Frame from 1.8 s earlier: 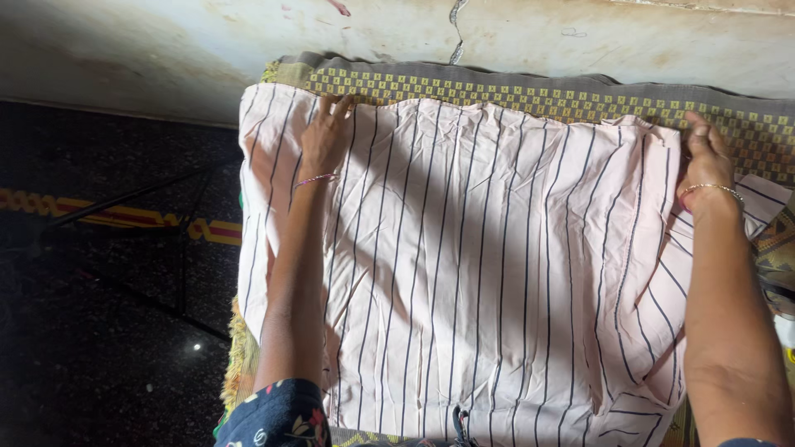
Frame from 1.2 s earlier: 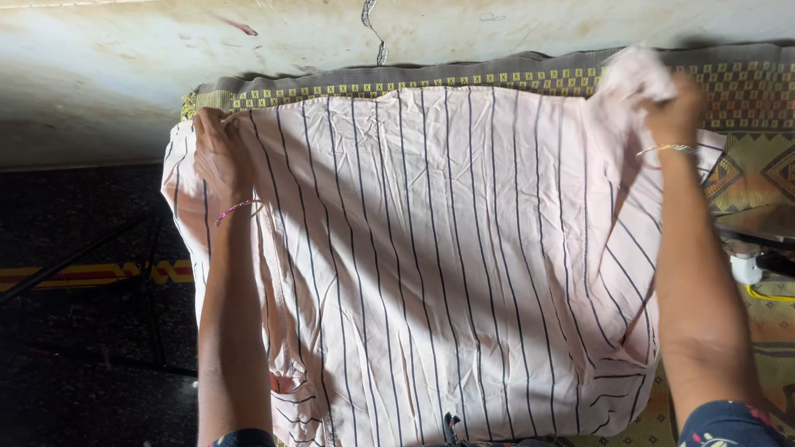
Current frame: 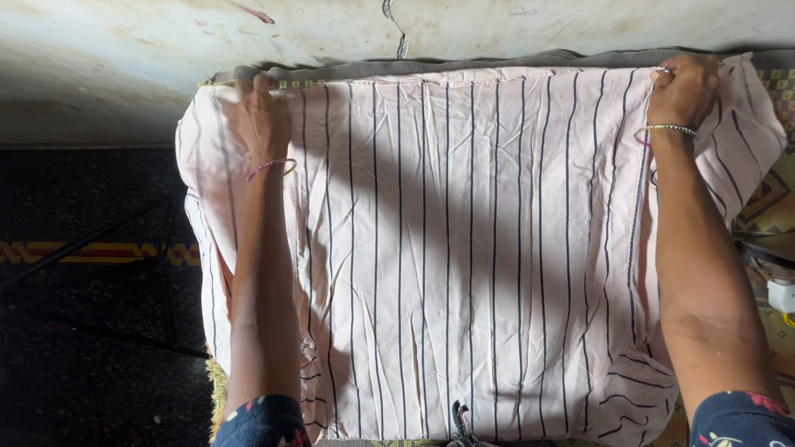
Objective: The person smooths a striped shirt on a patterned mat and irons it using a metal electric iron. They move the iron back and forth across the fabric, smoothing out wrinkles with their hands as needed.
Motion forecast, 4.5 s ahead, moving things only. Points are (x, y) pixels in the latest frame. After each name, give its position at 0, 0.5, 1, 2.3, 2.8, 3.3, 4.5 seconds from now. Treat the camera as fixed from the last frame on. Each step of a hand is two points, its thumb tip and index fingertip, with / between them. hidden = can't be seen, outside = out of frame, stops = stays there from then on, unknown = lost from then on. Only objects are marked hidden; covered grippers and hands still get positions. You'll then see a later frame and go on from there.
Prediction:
left hand: (271, 89)/(262, 74) (456, 186)/(458, 145) (377, 213)/(353, 174) (449, 360)/(451, 321) (404, 353)/(394, 320) (455, 382)/(451, 347) (370, 363)/(355, 336)
right hand: (668, 80)/(670, 65) (451, 159)/(458, 119) (524, 186)/(549, 148) (498, 333)/(504, 310) (566, 332)/(586, 303) (453, 376)/(461, 343) (473, 373)/(482, 340)

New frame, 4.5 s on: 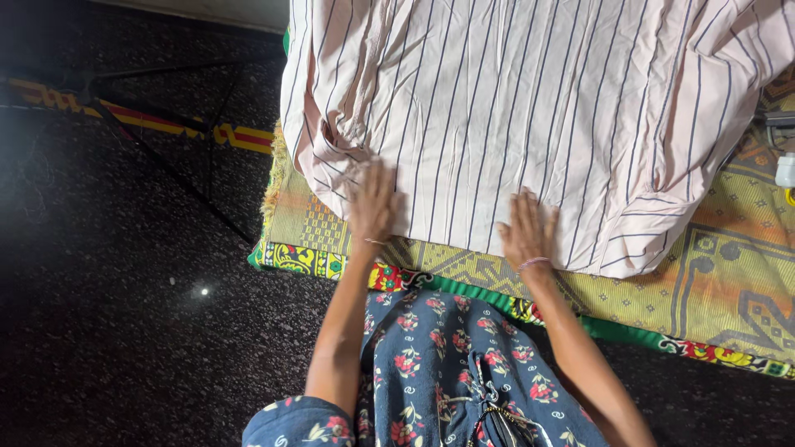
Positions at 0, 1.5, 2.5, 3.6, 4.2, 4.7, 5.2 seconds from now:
left hand: (402, 192)/(393, 163) (460, 172)/(461, 136) (408, 99)/(402, 61) outside outside outside outside
right hand: (499, 223)/(516, 195) (540, 191)/(558, 162) (625, 134)/(657, 106) outside outside outside outside

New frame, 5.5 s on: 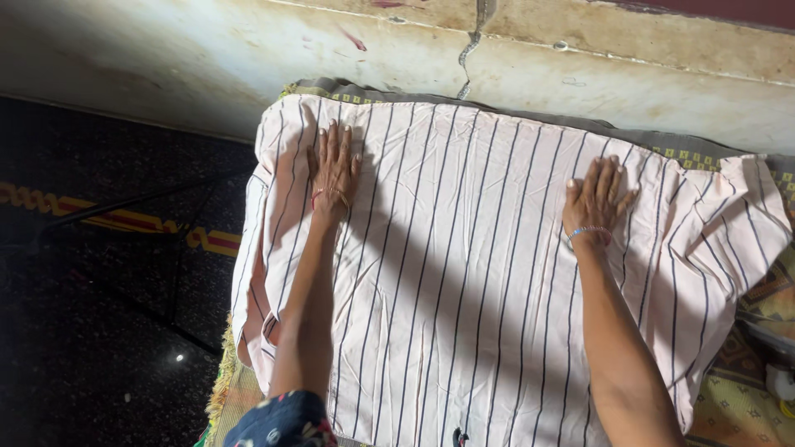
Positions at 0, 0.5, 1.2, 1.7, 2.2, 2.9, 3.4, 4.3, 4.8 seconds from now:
left hand: (358, 155)/(349, 124) (381, 196)/(378, 165) (485, 176)/(482, 138) (392, 186)/(380, 156) (413, 288)/(417, 257) (425, 369)/(432, 335) (463, 404)/(465, 365) (385, 393)/(380, 361) (413, 399)/(410, 365)
right hand: (572, 181)/(600, 158) (486, 231)/(505, 200) (512, 179)/(531, 149) (605, 221)/(638, 198) (559, 312)/(580, 287) (565, 385)/(588, 360) (488, 393)/(504, 362) (485, 410)/(494, 376) (459, 405)/(466, 373)

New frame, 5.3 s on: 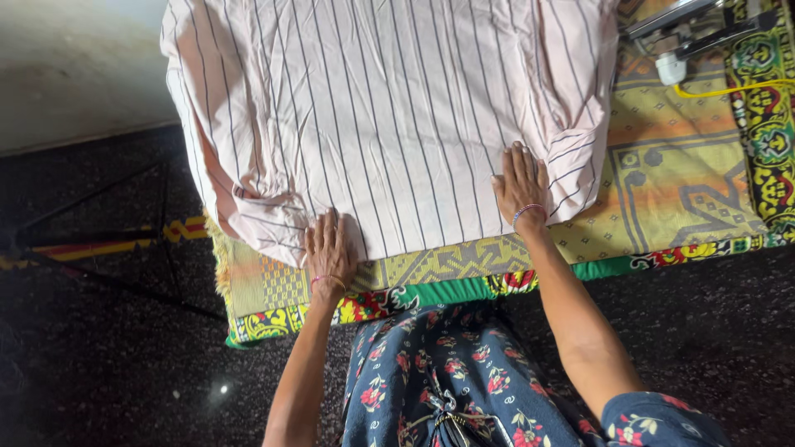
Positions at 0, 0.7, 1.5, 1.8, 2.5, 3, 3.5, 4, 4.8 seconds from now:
metal electric iron: (693, 32) (693, 32) (693, 32) (693, 32) outside outside (628, 4) (511, 146) (511, 168)
left hand: (352, 242)/(341, 211) (467, 179)/(461, 145) (494, 145)/(487, 112) (493, 142)/(487, 109) (585, 168)/(583, 132) (476, 151)/(462, 119) (458, 159)/(449, 126) (447, 192)/(440, 159) (379, 194)/(368, 164)
right hand: (491, 178)/(506, 148) (510, 150)/(520, 120) (530, 71)/(543, 36) (577, 80)/(578, 62) (735, 20)/(771, 4) outside (657, 1)/outside (530, 117)/(550, 100) (528, 142)/(555, 129)

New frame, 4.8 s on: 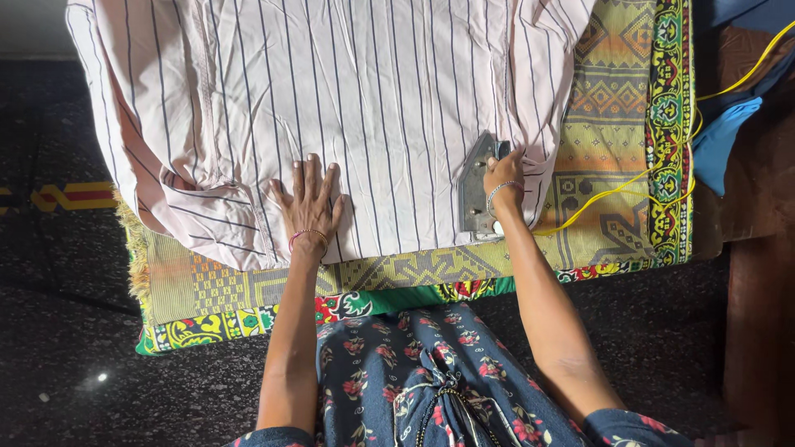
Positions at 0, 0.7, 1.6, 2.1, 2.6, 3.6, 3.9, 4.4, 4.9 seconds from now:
metal electric iron: (489, 186) (488, 172) (400, 246) (298, 274) (299, 274) (382, 243) (373, 236) (363, 227) (363, 249)
left hand: (342, 197)/(332, 163) (340, 197)/(330, 165) (232, 267)/(212, 270) (222, 271)/(210, 276) (215, 273)/(207, 278) (291, 243)/(267, 217) (317, 251)/(298, 222) (312, 254)/(293, 223) (264, 272)/(249, 242)
right hand: (493, 158)/(519, 149) (492, 147)/(514, 140) (389, 233)/(398, 212) (280, 284)/(288, 257) (282, 281)/(291, 257) (364, 244)/(374, 222) (353, 237)/(365, 215) (342, 214)/(363, 202) (341, 251)/(353, 228)

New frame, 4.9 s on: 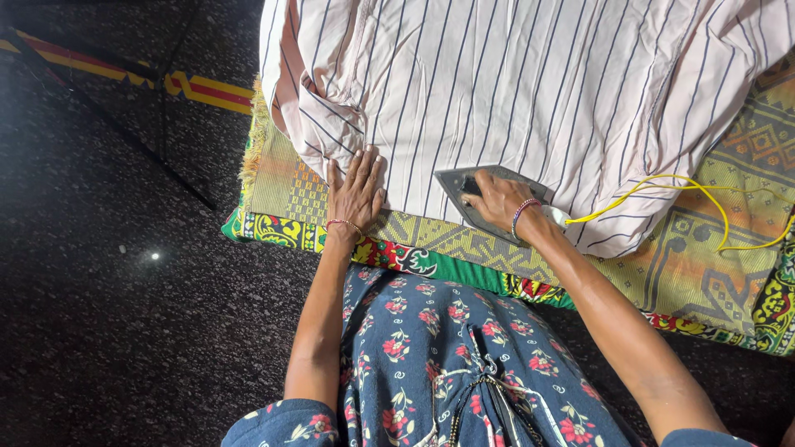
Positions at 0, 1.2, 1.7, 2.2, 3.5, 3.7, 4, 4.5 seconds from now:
metal electric iron: (496, 200) (432, 184) (440, 192) (430, 188) (488, 195) (509, 203) (518, 204) (526, 177)
left hand: (379, 191)/(377, 157) (327, 165)/(318, 167) (327, 165)/(317, 164) (326, 165)/(316, 165) (403, 179)/(392, 147) (405, 178)/(393, 146) (421, 180)/(423, 143) (456, 182)/(457, 147)
right hand: (464, 197)/(481, 179) (398, 198)/(416, 180) (409, 209)/(423, 188) (395, 203)/(410, 181) (461, 188)/(479, 171) (487, 192)/(508, 179) (496, 191)/(518, 182) (519, 148)/(538, 153)

